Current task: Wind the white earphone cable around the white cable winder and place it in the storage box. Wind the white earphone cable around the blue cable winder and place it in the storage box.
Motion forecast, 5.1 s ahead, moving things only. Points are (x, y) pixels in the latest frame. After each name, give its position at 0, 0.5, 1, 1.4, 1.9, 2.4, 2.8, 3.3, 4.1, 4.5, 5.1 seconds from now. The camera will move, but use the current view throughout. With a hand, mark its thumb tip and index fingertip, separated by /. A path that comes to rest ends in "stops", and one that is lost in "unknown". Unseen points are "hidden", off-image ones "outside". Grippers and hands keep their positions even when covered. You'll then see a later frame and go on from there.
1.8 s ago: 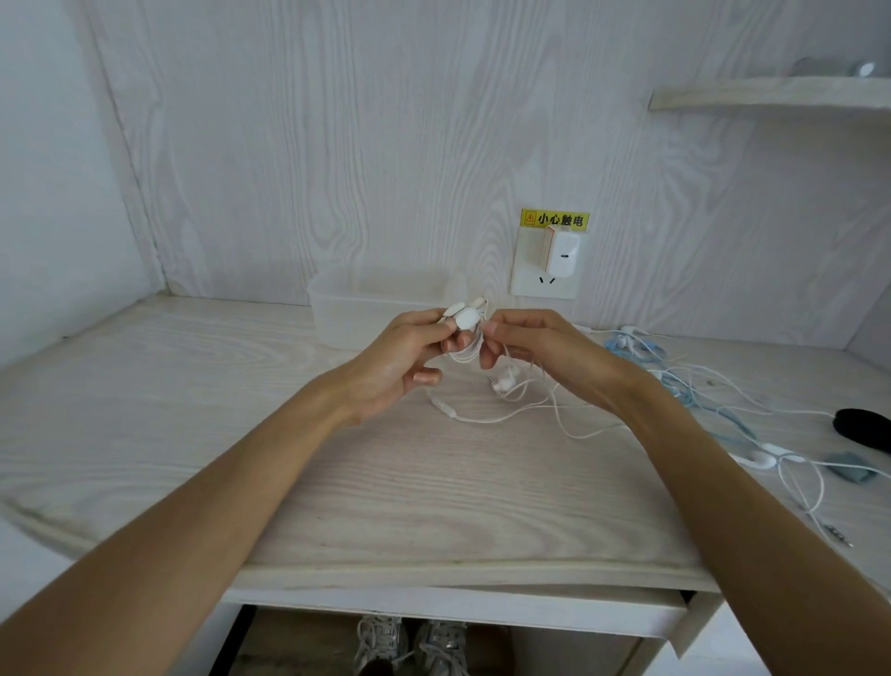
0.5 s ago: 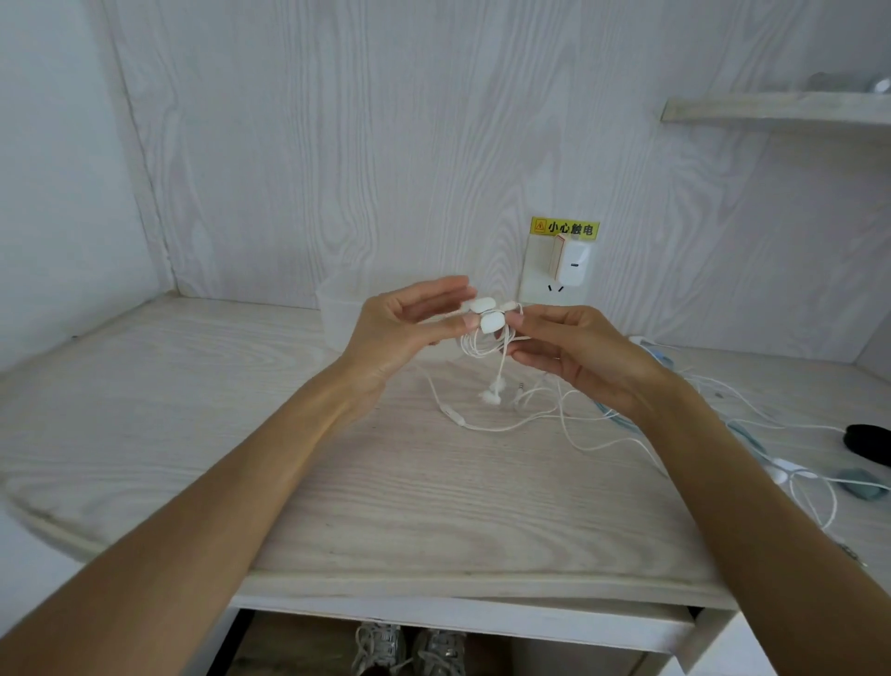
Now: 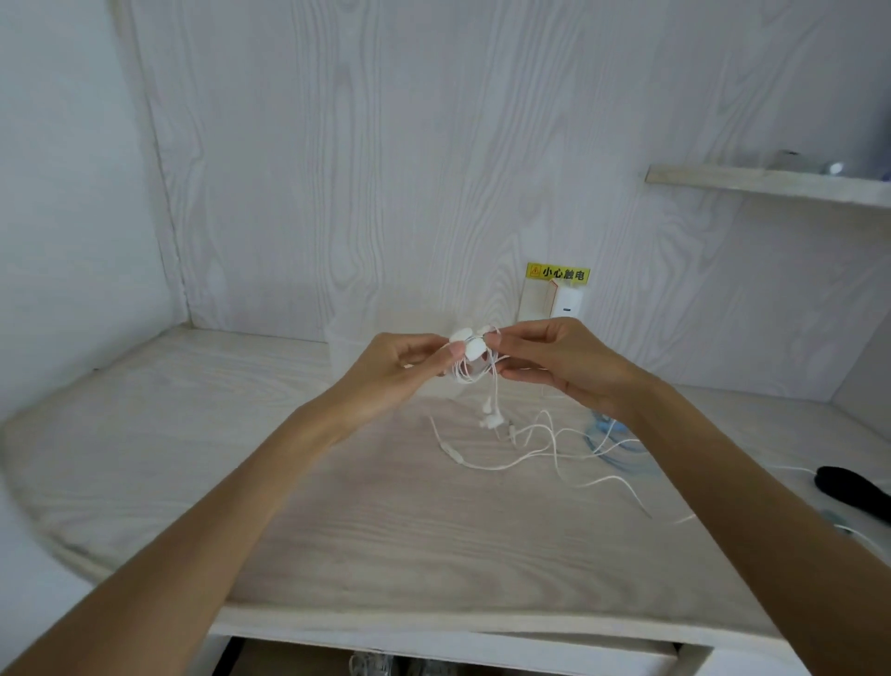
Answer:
white earphones on white cable winder: (473, 353) (449, 341) (475, 350) (489, 307) (490, 310) (416, 371) (397, 380) stops
clear plastic storage box: (394, 347) (394, 347) (394, 347) (394, 347) (406, 334) (436, 329) (432, 341) (438, 348) (365, 326) (402, 352) (411, 362)
left hand: (463, 344)/(478, 358) (445, 330)/(452, 339) (475, 319)/(462, 329) (374, 250)/(368, 286) (343, 309)/(346, 332) (340, 325)/(357, 368) (331, 332)/(347, 373) (339, 335)/(355, 371) (299, 324)/(307, 334) (349, 323)/(334, 345) (522, 469)/(517, 448)
right hand: (488, 339)/(475, 340) (506, 343)/(487, 336) (439, 374)/(447, 326) (483, 307)/(471, 313) (494, 303)/(478, 317) (398, 364)/(405, 375) (383, 383)/(381, 379) (387, 380)/(389, 376) (434, 390)/(461, 394) (454, 405)/(432, 403) (539, 468)/(511, 435)

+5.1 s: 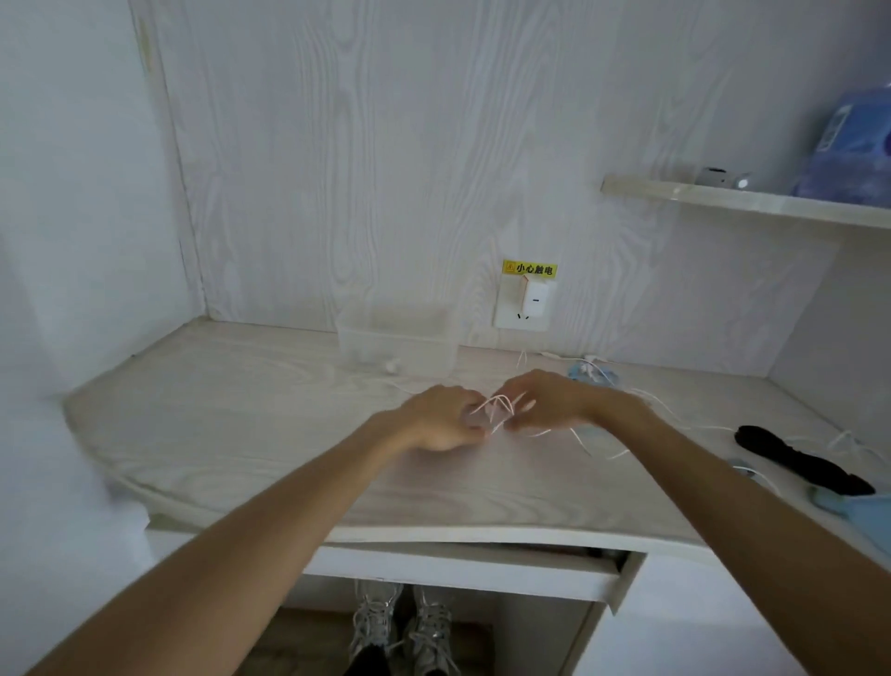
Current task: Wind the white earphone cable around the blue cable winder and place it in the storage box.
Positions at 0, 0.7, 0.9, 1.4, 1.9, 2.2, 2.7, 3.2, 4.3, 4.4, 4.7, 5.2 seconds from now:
blue cable winder: (742, 468) (742, 468) (742, 468) (742, 468) (742, 468) (742, 468) (739, 469) (478, 355) (454, 343) (454, 339) (443, 352) (454, 367)
white earphone cable: (683, 457) (683, 457) (682, 458) (618, 399) (627, 390) (575, 343) (542, 395) (474, 380) (522, 364) (518, 358) (500, 408) (514, 361)
white earphone cable: (501, 410) (479, 432) stops
left hand: (494, 429)/(491, 415) (572, 396)/(581, 370) (553, 425)/(553, 406) (485, 294)/(485, 303) (437, 311)/(447, 332) (475, 277)/(487, 294) (517, 382)/(518, 389) (477, 330)/(492, 380) (457, 333)/(470, 350) (456, 330)/(467, 349) (451, 346)/(453, 358) (459, 370)/(463, 362)
right hand: (508, 429)/(487, 405) (648, 416)/(625, 414) (684, 415)/(653, 408) (550, 332)/(544, 364) (606, 307)/(596, 335) (635, 198)/(607, 221) (732, 473)/(748, 473) (476, 369)/(492, 336) (478, 359)/(459, 327) (456, 369)/(450, 335) (459, 370)/(452, 378) (489, 335)/(490, 331)

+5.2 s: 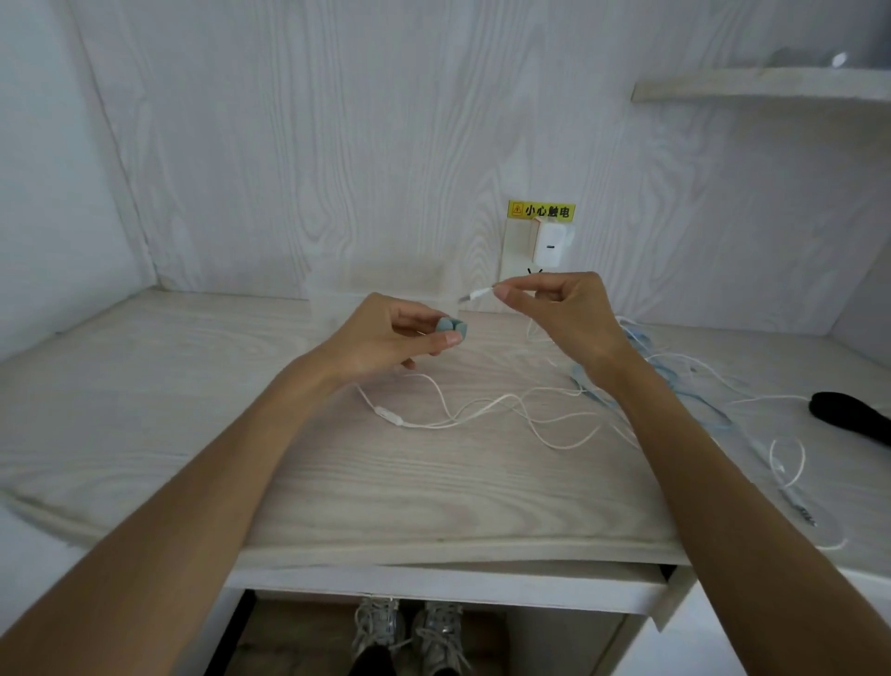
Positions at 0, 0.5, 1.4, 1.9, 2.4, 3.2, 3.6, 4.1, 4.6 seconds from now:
blue cable winder: (451, 329) (452, 344) (459, 322) (465, 329) (474, 343) (424, 270) (447, 285) (491, 337) (471, 296)
white earphone cable: (529, 318) (505, 306) (491, 335) (454, 342) (493, 317) (448, 310) (450, 317) (499, 315) (484, 326)
left hand: (458, 334)/(463, 324) (460, 340)/(461, 352) (455, 334)/(478, 327) (467, 326)/(481, 339) (473, 352)/(497, 341) (435, 285)/(441, 270) (452, 305)/(462, 276) (496, 356)/(519, 331) (481, 313)/(509, 293)
right hand: (495, 286)/(496, 282) (490, 299)/(491, 295) (460, 331)/(447, 302) (466, 335)/(458, 313) (486, 299)/(465, 293) (459, 314)/(435, 307) (455, 318)/(438, 320) (487, 278)/(499, 307) (479, 303)/(473, 324)

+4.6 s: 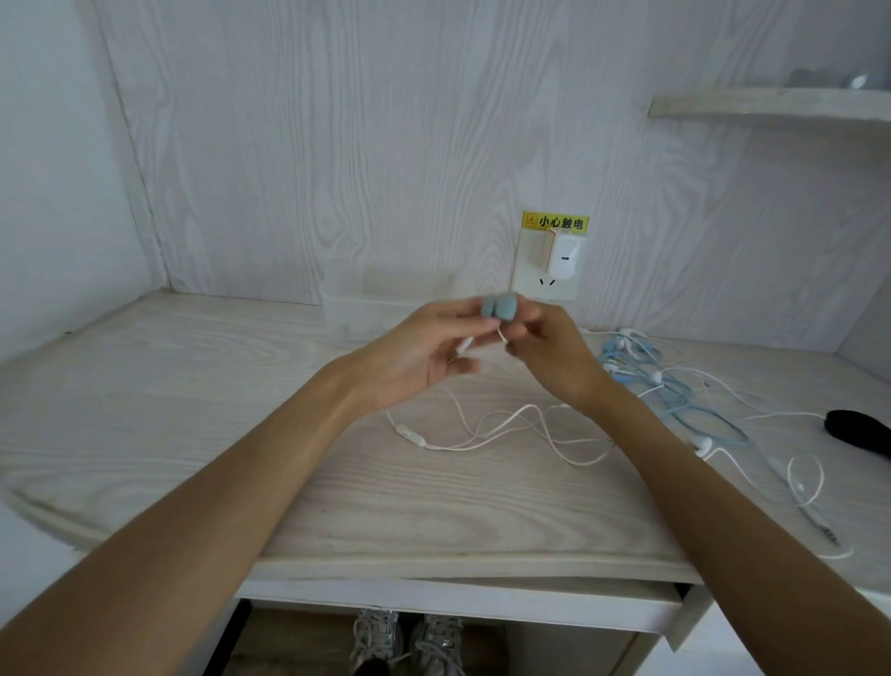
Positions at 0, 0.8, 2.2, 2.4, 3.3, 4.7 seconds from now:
blue cable winder: (498, 307) (489, 330) (484, 326) (484, 331) (448, 275) (452, 286)
white earphone cable: (501, 336) (526, 314) (518, 323) (515, 327) (460, 315) (463, 338)
left hand: (499, 324)/(528, 304) (494, 348)/(507, 320) (486, 341)/(506, 327) (488, 347)/(508, 336) (455, 292)/(467, 273) (462, 299)/(473, 283)
right hand: (495, 313)/(489, 334) (520, 299)/(521, 328) (489, 333)/(484, 311) (487, 334)/(477, 313) (468, 322)/(453, 328) (464, 316)/(455, 351)

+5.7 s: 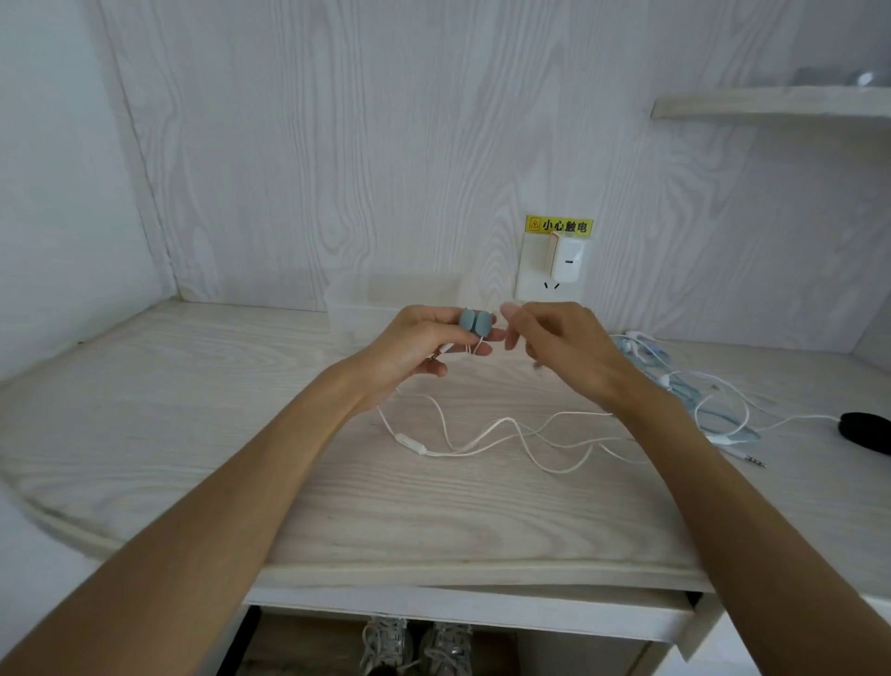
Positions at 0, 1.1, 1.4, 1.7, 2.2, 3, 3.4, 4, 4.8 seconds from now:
blue cable winder: (476, 322) (424, 277) (484, 321) (493, 339) (458, 276) (501, 354) (471, 291) (493, 332) (454, 279)
white earphone cable: (480, 343) (459, 346) (510, 307) (529, 308) (468, 316) (508, 337) (475, 322) (506, 334) (472, 321)
left hand: (477, 338)/(500, 323) (437, 288)/(446, 275) (491, 343)/(506, 318) (495, 353)/(515, 343) (466, 292)/(483, 273) (502, 369)/(523, 356) (480, 308)/(495, 289) (505, 350)/(517, 329) (466, 296)/(479, 276)
right hand: (504, 306)/(506, 348) (460, 334)/(478, 378) (524, 260)/(537, 312) (578, 249)/(579, 281) (470, 332)/(478, 371) (504, 306)/(508, 340) (490, 322)/(488, 351) (518, 316)/(530, 348) (474, 344)/(458, 351)

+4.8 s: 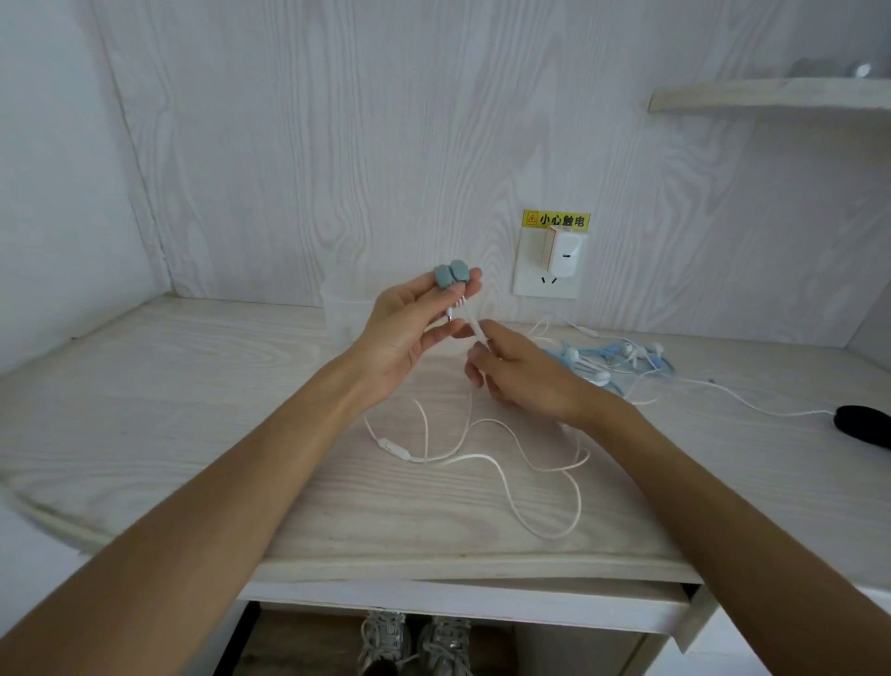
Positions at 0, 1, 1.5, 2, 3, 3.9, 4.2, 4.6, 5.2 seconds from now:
blue cable winder: (451, 273) (479, 329) (504, 349) (460, 276) (407, 267) (475, 324) (499, 335) (473, 304) (468, 312)
white earphone cable: (469, 315) (497, 330) (507, 338) (503, 292) (524, 312) (539, 350) (501, 347) (476, 327) (478, 321)
light blue earphone cable: (607, 364) (607, 364) (607, 364) (633, 379) stops
left hand: (463, 290)/(476, 270) (488, 346)/(502, 326) (503, 361)/(530, 347) (477, 270)/(494, 282) (428, 266)/(445, 273) (499, 323)/(506, 339) (498, 353)/(524, 344) (480, 324)/(495, 302) (487, 329)/(495, 313)
right hand: (471, 338)/(455, 345) (493, 322)/(498, 316) (501, 306)/(511, 304) (545, 380)/(526, 370) (605, 315)/(643, 332) (497, 344)/(520, 378) (505, 291)/(524, 319) (492, 319)/(491, 349) (484, 315)/(491, 340)

